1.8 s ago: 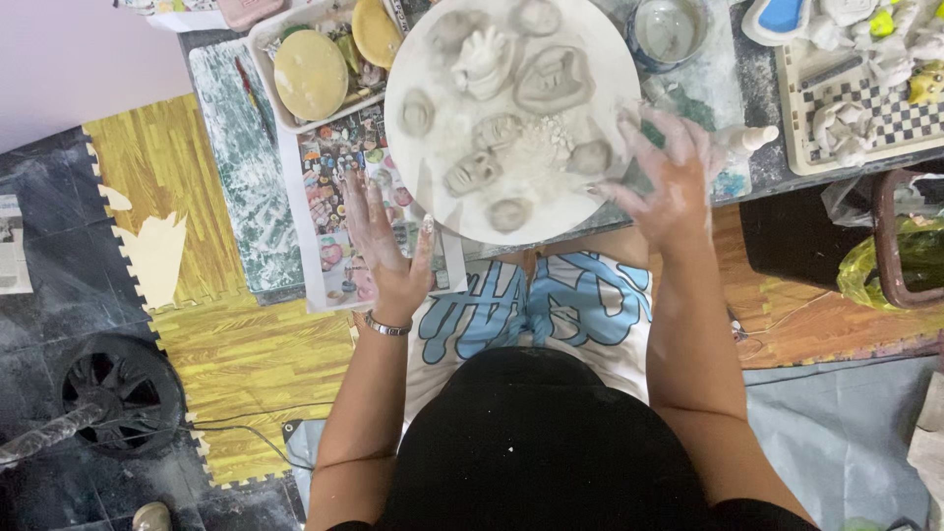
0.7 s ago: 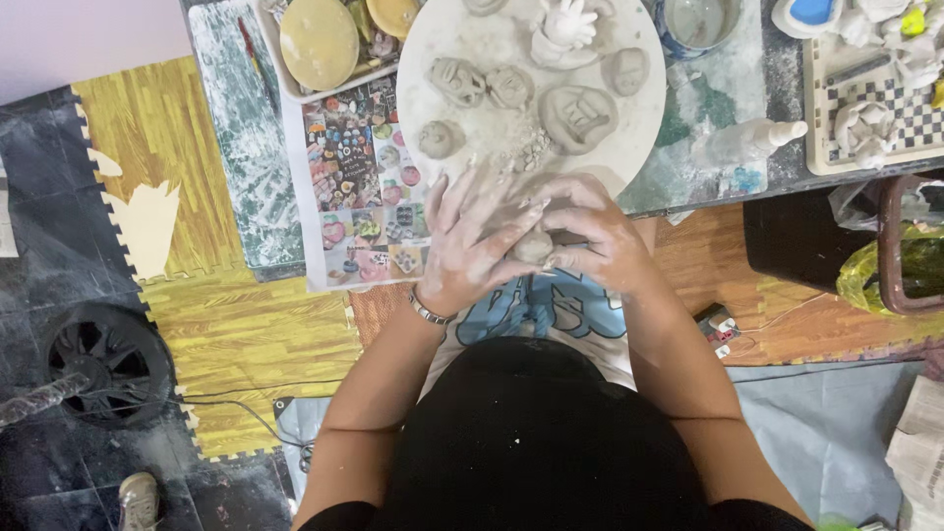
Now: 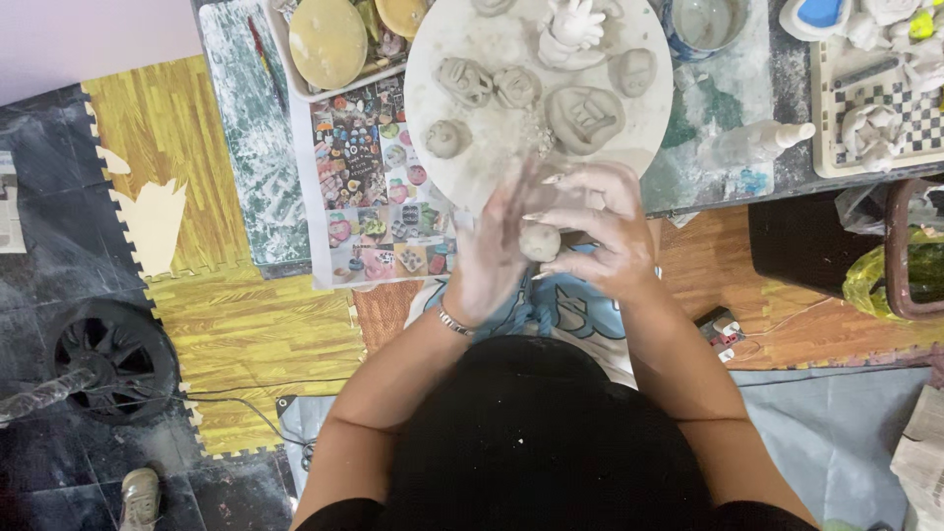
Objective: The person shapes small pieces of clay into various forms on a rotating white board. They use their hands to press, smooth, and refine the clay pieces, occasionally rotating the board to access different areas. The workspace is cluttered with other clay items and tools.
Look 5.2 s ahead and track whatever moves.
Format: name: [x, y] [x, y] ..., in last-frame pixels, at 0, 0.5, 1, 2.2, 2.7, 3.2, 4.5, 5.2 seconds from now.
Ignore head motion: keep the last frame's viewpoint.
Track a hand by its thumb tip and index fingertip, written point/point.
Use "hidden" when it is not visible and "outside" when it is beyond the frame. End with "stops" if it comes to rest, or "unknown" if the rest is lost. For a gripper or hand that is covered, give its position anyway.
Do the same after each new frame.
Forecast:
small gray clay ball: [540, 240] [516, 237] [522, 227] [663, 133] [625, 153] [543, 183] [478, 117] [478, 117]
left hand: [456, 230]/[521, 163] [425, 193]/[530, 156] [421, 203]/[499, 153] [460, 258]/[418, 208] [451, 233]/[411, 186] [454, 235]/[415, 187] [442, 196]/[370, 145] [490, 219]/[414, 150]
right hand: [536, 273]/[543, 214] [519, 269]/[518, 209] [527, 257]/[531, 205] [655, 144]/[665, 124] [616, 177]/[636, 136] [546, 213]/[552, 164] [636, 183]/[645, 130] [654, 163]/[671, 123]

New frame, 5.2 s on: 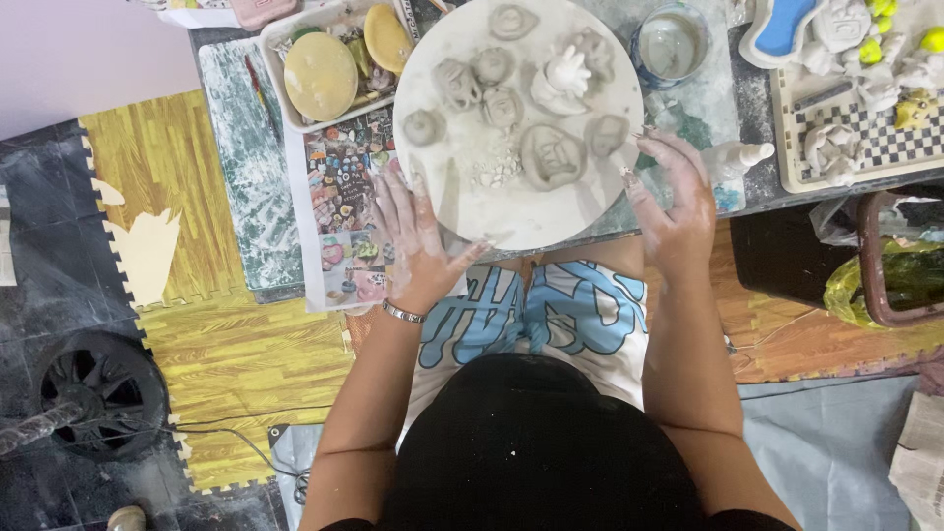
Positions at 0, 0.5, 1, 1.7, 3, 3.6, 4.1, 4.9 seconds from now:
left hand: [481, 239]/[407, 176] [432, 218]/[358, 175] [436, 214]/[358, 172] [438, 221]/[379, 178] [408, 203]/[303, 185] [478, 283]/[437, 236] [476, 301]/[465, 283] [474, 300]/[466, 281]
right hand: [630, 181]/[642, 145] [634, 176]/[651, 138] [637, 176]/[655, 138] [639, 177]/[655, 143] [633, 179]/[666, 135] [589, 252]/[612, 233] [519, 276]/[530, 245] [535, 270]/[531, 253]

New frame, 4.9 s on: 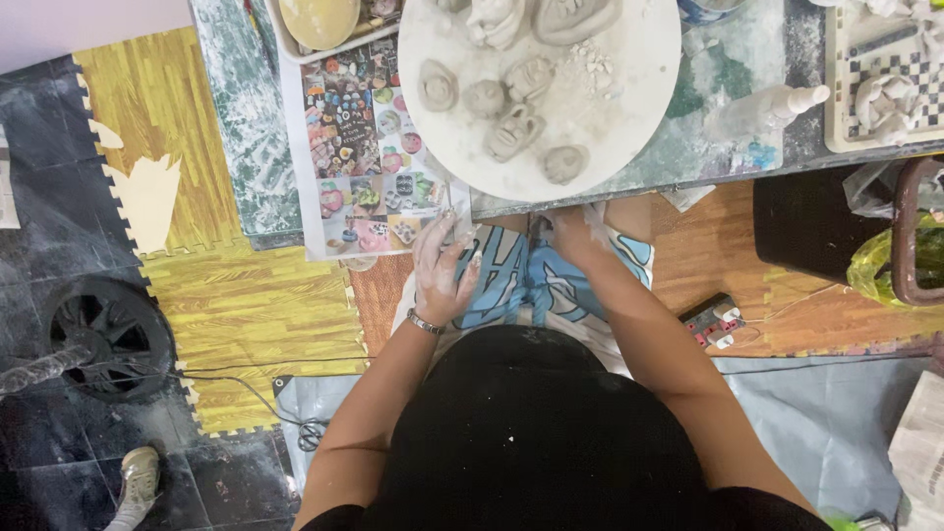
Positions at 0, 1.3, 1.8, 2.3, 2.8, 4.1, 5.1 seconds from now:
oval gray clay piece: hidden [610, 131] [539, 171] [539, 171] [539, 171] [539, 171] [664, 41]
left hand: [475, 258]/[466, 236] [465, 186]/[424, 134] [391, 134]/[309, 92] [471, 182]/[419, 119] [503, 192]/[463, 132] [473, 181]/[418, 119] [484, 191]/[429, 126]
right hand: [542, 229]/[539, 210] [618, 157]/[634, 112] [660, 151]/[677, 120] [633, 140]/[657, 96] [596, 175]/[656, 89] [652, 133]/[712, 70] [636, 82]/outside

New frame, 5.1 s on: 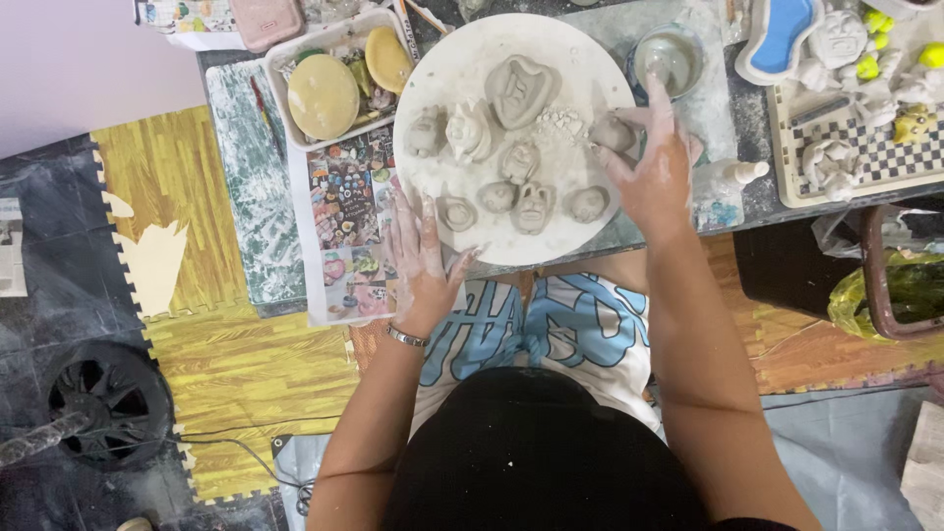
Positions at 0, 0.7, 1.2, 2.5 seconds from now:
oval gray clay piece: [612, 136] [589, 88] stops
left hand: [475, 251]/[425, 199] [474, 251]/[424, 192] [476, 253]/[426, 196] [486, 259]/[449, 209]
right hand: [601, 156]/[662, 74] [600, 160]/[646, 99] [574, 233]/[592, 188] [530, 235]/[563, 182]

